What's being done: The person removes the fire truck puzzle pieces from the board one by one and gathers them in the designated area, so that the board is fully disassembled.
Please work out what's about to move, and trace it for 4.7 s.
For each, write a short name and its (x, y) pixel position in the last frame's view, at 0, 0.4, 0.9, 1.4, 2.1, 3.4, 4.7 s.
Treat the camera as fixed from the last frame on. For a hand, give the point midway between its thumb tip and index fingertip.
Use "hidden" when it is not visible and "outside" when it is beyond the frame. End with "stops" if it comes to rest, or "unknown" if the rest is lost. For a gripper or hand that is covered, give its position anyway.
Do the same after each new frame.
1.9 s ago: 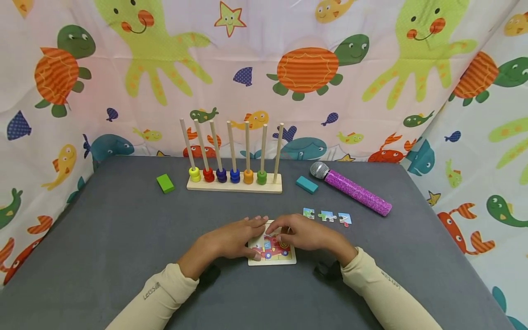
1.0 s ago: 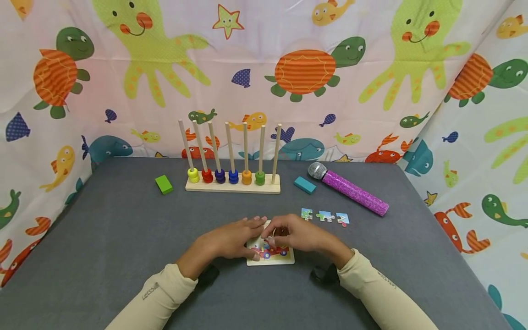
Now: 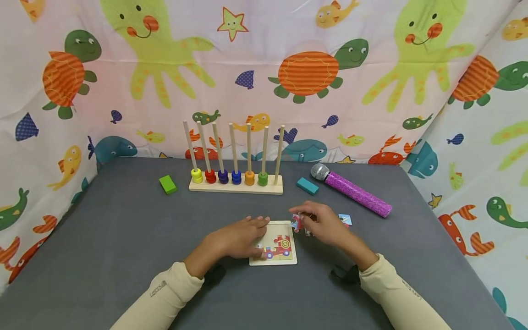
red and blue fire truck center puzzle piece: (297, 223) (310, 225) (325, 229) (329, 231) (327, 231) hidden (329, 229)
left hand: (270, 240) (273, 248) stops
right hand: (297, 213) (312, 215) (326, 220) (329, 222) (328, 221) (301, 230) (281, 235)

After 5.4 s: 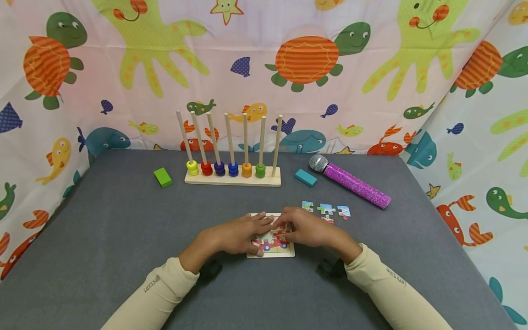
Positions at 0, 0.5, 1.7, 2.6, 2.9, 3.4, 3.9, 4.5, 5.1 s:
red puzzle piece with yellow hose reel: (280, 235) (280, 234) (325, 223) (342, 224) (343, 226) (344, 227) hidden hidden (344, 228)
right hand: (278, 234) (281, 235) (323, 218) (341, 219) (341, 220) (340, 218) (322, 218) (292, 225) (266, 237)

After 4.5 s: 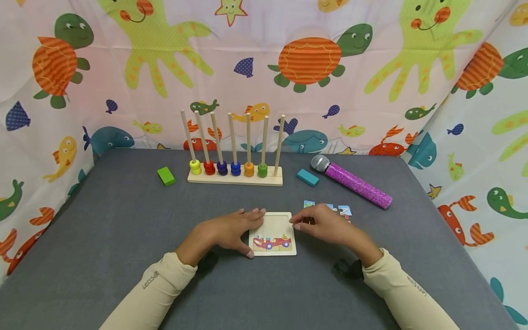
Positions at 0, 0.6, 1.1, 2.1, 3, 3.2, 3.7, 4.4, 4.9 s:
corner puzzle piece with red truck front: (259, 243) (259, 243) (260, 243) (260, 244) (261, 241) (262, 241) (269, 238) (306, 237) (312, 239)
right hand: (294, 224) (269, 235) (266, 238) (260, 237) (262, 235) (262, 237) (270, 230) (306, 231) (314, 230)

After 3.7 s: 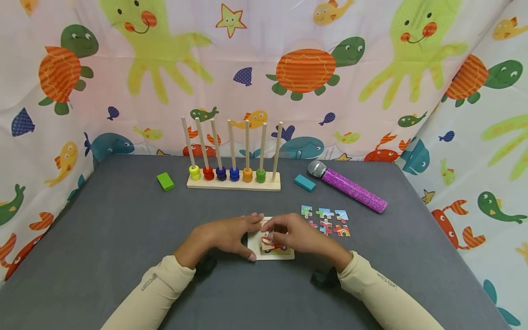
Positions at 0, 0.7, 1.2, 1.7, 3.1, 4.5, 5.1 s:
corner puzzle piece with red truck front: (267, 241) (304, 240) (310, 242) (310, 241) hidden hidden hidden
right hand: (268, 233) (303, 234) (311, 234) (311, 234) (278, 237) (274, 238) (272, 243)

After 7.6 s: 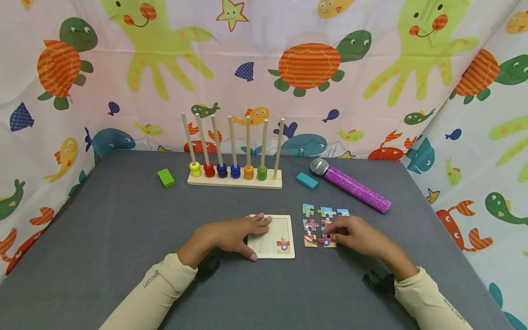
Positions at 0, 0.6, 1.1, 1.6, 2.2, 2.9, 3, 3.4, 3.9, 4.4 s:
corner puzzle piece with blue rear wheel: (284, 246) (284, 246) (284, 246) (284, 246) (284, 246) (283, 245) (282, 245) (283, 245) (308, 240) (332, 237)
right hand: (329, 234) (328, 230) (310, 231) (295, 231) (286, 234) (281, 235) (280, 236) (283, 243) (306, 232) (330, 230)

